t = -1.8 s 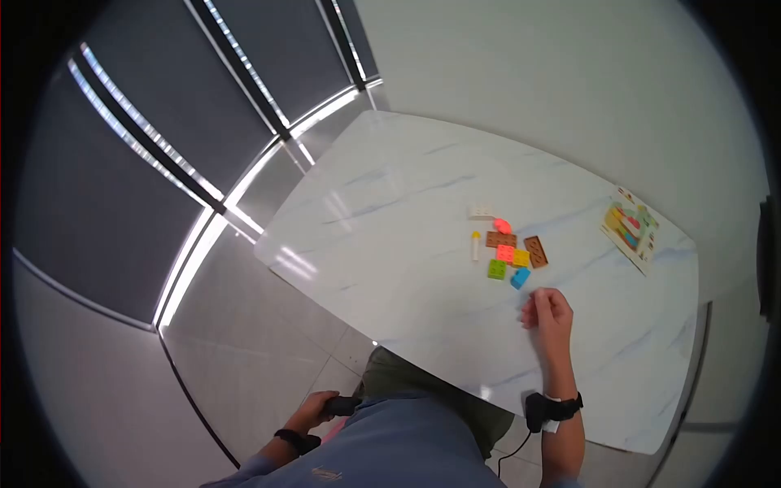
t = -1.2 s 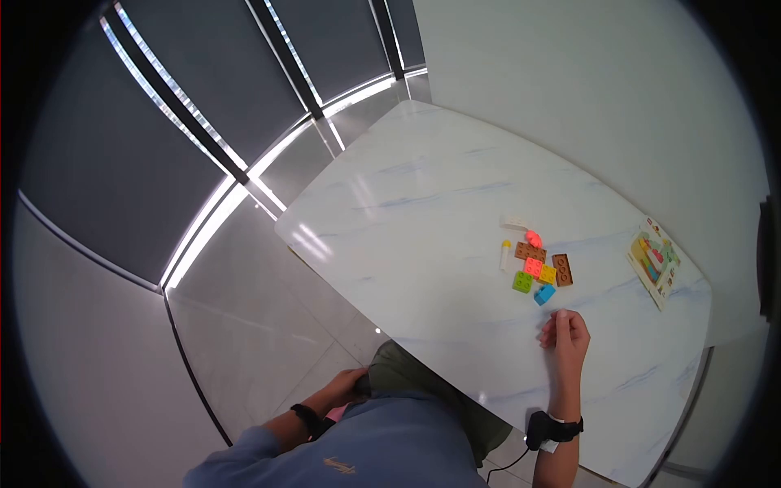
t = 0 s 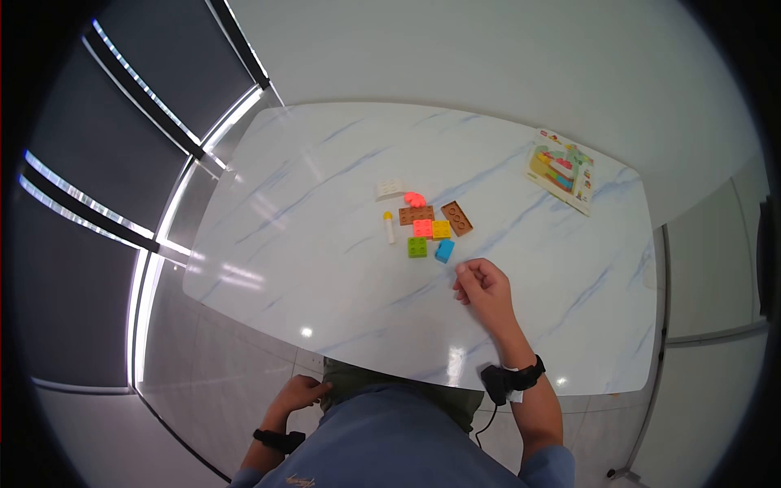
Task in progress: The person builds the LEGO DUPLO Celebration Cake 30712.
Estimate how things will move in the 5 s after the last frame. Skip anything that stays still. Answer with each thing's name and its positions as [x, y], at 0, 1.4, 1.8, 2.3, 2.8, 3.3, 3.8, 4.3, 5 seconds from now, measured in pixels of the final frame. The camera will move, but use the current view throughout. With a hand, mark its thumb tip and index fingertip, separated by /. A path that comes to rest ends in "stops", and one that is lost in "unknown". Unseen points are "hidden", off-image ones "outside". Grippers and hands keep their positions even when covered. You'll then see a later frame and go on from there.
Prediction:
brown 2x4 plate: [456, 218] [456, 218] [456, 218] [456, 218] [456, 218] [456, 218] [459, 211] [476, 217] [441, 249]
brown 2x4 plate: [416, 215] [416, 215] [416, 215] [416, 215] [416, 215] [416, 215] [416, 215] [411, 187] [415, 186]
blue 2x2 brick: [444, 250] [444, 250] [444, 250] [444, 250] [444, 250] [444, 250] [449, 238] [444, 204] [444, 206]
green 2x2 brick: [417, 248] [417, 248] [417, 248] [417, 248] [417, 248] [417, 248] [419, 236] [414, 209] hidden
yellow 2x2 brick: [442, 229] [442, 229] [442, 229] [442, 229] [442, 229] [442, 229] [442, 229] [443, 191] [445, 193]
coral 2x2 brick: [422, 228] [422, 228] [422, 228] [422, 228] [422, 228] [422, 228] [422, 228] [425, 200] hidden
left hand: [330, 387]/[321, 392] [415, 198]/[399, 210] [413, 199]/[399, 213] [414, 200]/[397, 212] [419, 195]/[402, 212] [415, 183]/[399, 204] [447, 273]/[444, 261] [441, 238]/[441, 223] [435, 225]/[435, 205]
right hand: [457, 267]/[456, 273] [490, 225]/[497, 239] [486, 226]/[493, 239] [486, 225]/[494, 240] [486, 225]/[493, 240] [488, 219]/[498, 234] [456, 225]/[466, 210] [475, 232]/[485, 216] [449, 258]/[455, 237]

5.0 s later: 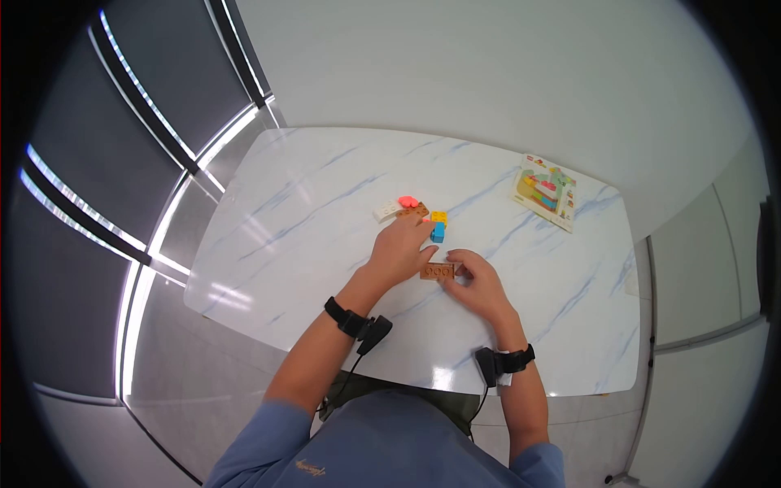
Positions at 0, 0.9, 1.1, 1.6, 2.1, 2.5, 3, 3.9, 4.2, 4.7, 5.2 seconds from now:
blue 2x2 brick: [438, 232] [452, 257] [456, 258] [457, 267] [451, 262] [449, 265] [409, 258] hidden hidden [398, 246] [398, 246]
green 2x2 brick: hidden [415, 239] [415, 239] [415, 239] [415, 239] [415, 239] [415, 239] [421, 240] [423, 240] [432, 270] [430, 267]
yellow 2x2 brick: [439, 217] [439, 217] [439, 217] [439, 217] [439, 217] [439, 217] [439, 217] [442, 233] [459, 241] [450, 269] [447, 272]
left hand: [432, 249]/[432, 230] [448, 270]/[457, 246] [453, 272]/[459, 245] [452, 277]/[459, 253] [448, 270]/[454, 253] [448, 274]/[452, 259] [403, 262]/[400, 253] [418, 241]/[426, 225] [422, 245]/[429, 225] [429, 278]/[437, 260] [426, 275]/[437, 259]
right hand: [445, 278]/[450, 259] [457, 265]/[458, 246] [470, 254]/[460, 247] [468, 255]/[452, 269] [462, 256]/[457, 255] [457, 262]/[455, 254] [457, 261]/[456, 258] [444, 236]/[433, 224] [454, 248]/[459, 232] [446, 281]/[448, 260] [443, 281]/[447, 264]

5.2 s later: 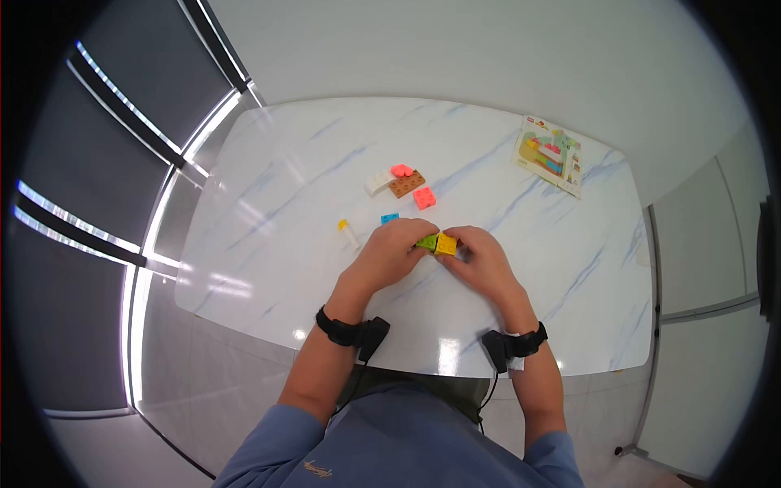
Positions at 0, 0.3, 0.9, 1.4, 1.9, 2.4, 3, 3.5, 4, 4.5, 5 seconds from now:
green 2x2 brick: [427, 242] [427, 242] [427, 247] [426, 249] [424, 248] [412, 244] [416, 242] [415, 240] [416, 237] [417, 242] [430, 245]
yellow 2x2 brick: [447, 245] [446, 246] [447, 248] [445, 251] [445, 250] [460, 242] [467, 242] [457, 272] [461, 259] [470, 255] [470, 239]
left hand: [424, 250]/[434, 231] [422, 250]/[433, 232] [424, 256]/[434, 237] [422, 259]/[433, 239] [420, 258]/[430, 237] [413, 257]/[413, 234] [420, 257]/[420, 230] [420, 251]/[422, 225] [424, 251]/[425, 224] [421, 256]/[424, 229] [427, 258]/[435, 232]
right hand: [443, 256]/[446, 236] [442, 257]/[447, 237] [444, 260]/[447, 239] [443, 264]/[446, 243] [441, 261]/[446, 240] [453, 257]/[462, 237] [458, 250]/[464, 235] [437, 286]/[455, 270] [457, 260]/[458, 249] [455, 261]/[463, 246] [464, 248]/[470, 220]

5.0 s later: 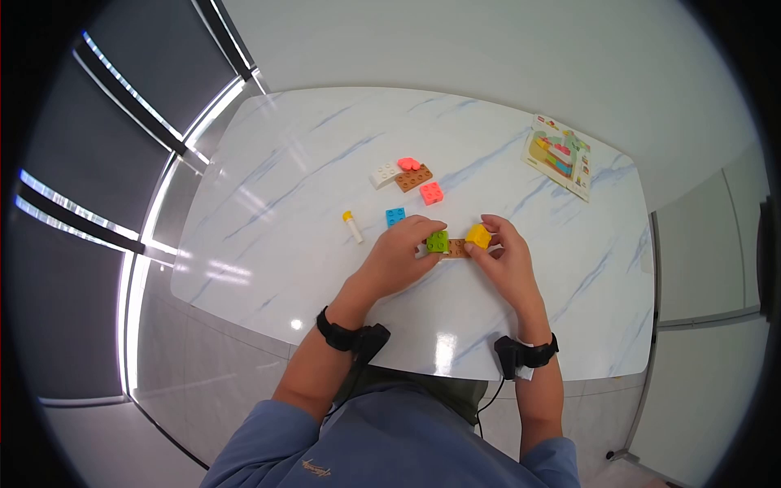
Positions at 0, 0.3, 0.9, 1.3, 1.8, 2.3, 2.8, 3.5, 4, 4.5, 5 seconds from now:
blue 2x2 brick: [395, 216] [395, 216] [395, 216] [395, 216] [395, 216] [395, 216] [395, 216] [413, 217] [460, 234] stops
yellow 2x2 brick: [478, 237] [463, 247] [458, 249] [456, 249] [457, 244] [459, 239] [459, 239] [458, 240] hidden hidden hidden
left hand: [434, 254]/[443, 228] [434, 257]/[444, 230] [429, 257]/[443, 234] [429, 258]/[442, 234] [429, 252]/[438, 228] [432, 250]/[439, 227] [384, 219]/[388, 197] [406, 229]/[413, 203] [448, 250]/[465, 227] [439, 227]/[450, 207] [427, 201]/[429, 192]
right hand: [471, 245]/[479, 218] [461, 260]/[462, 235] [457, 260]/[459, 239] [454, 259]/[456, 240] [456, 256]/[459, 231] [466, 253]/[461, 228] [468, 252]/[462, 223] [464, 251]/[463, 225] [463, 252]/[466, 220] [461, 252]/[461, 230] [458, 252]/[462, 229]

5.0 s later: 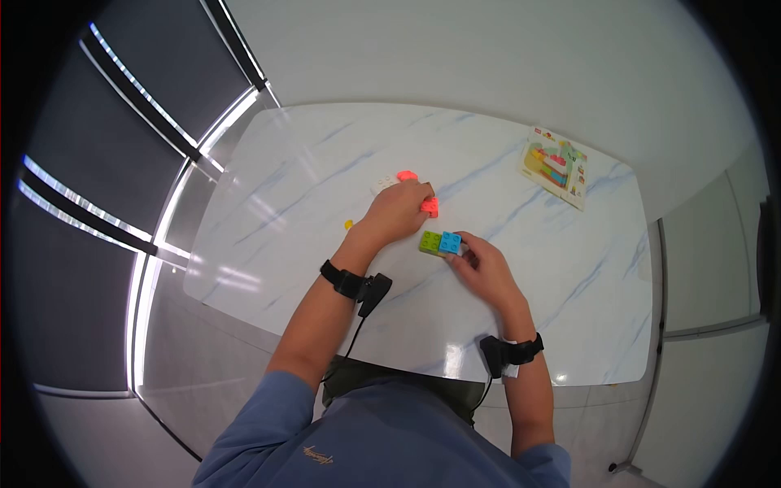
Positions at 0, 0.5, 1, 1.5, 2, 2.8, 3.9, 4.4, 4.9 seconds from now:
brown 2x4 plate: [414, 191] [414, 191] [414, 191] [414, 191] [423, 198] [438, 235] [449, 237] stops
coral 2x2 brick: [430, 207] [429, 221] [431, 234] [431, 238] [430, 238] hidden hidden [435, 247] [433, 247]
left hand: [423, 210]/[425, 202] [420, 229]/[426, 215] [426, 245]/[432, 224] [427, 250]/[434, 229] [415, 206]/[418, 197] [430, 243]/[442, 224] [438, 246]/[448, 228] [407, 216]/[402, 187] [389, 202]/[395, 185]
right hand: [450, 258]/[454, 236] [449, 258]/[453, 237] [450, 258]/[453, 236] [451, 257]/[454, 235] [450, 258]/[453, 235] [450, 257]/[453, 234] [454, 254]/[458, 219] stops

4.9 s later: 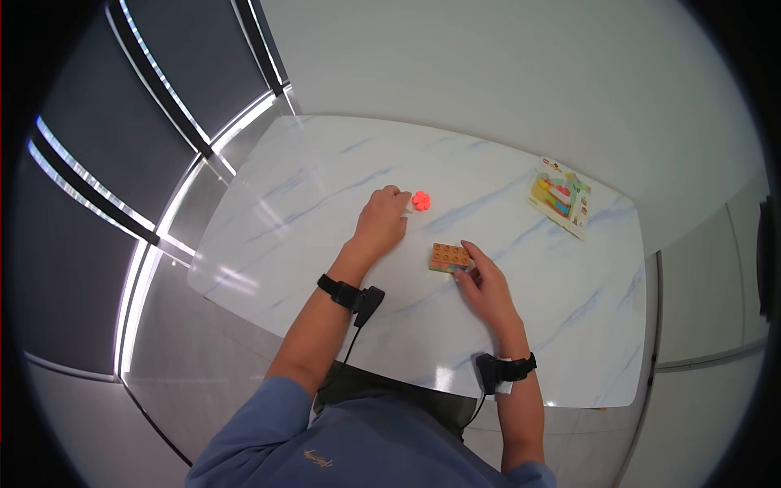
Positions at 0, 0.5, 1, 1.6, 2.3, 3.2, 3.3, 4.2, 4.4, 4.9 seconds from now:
white brick: [406, 205] [420, 214] [454, 244] [456, 245] [456, 250] [452, 250] [452, 250] [460, 260] [458, 256] [449, 255]
coral flower piece: [420, 200] [420, 200] [420, 200] [420, 200] [420, 200] [437, 201] [445, 207] [457, 249] stops
left hand: [400, 218]/[408, 202] [410, 224]/[417, 204] [438, 254]/[451, 236] [438, 256]/[455, 243] [436, 258]/[456, 247] [442, 210]/[442, 197] [450, 215]/[451, 201] [451, 259]/[461, 242] [450, 254]/[458, 237] [360, 242]/[372, 241]

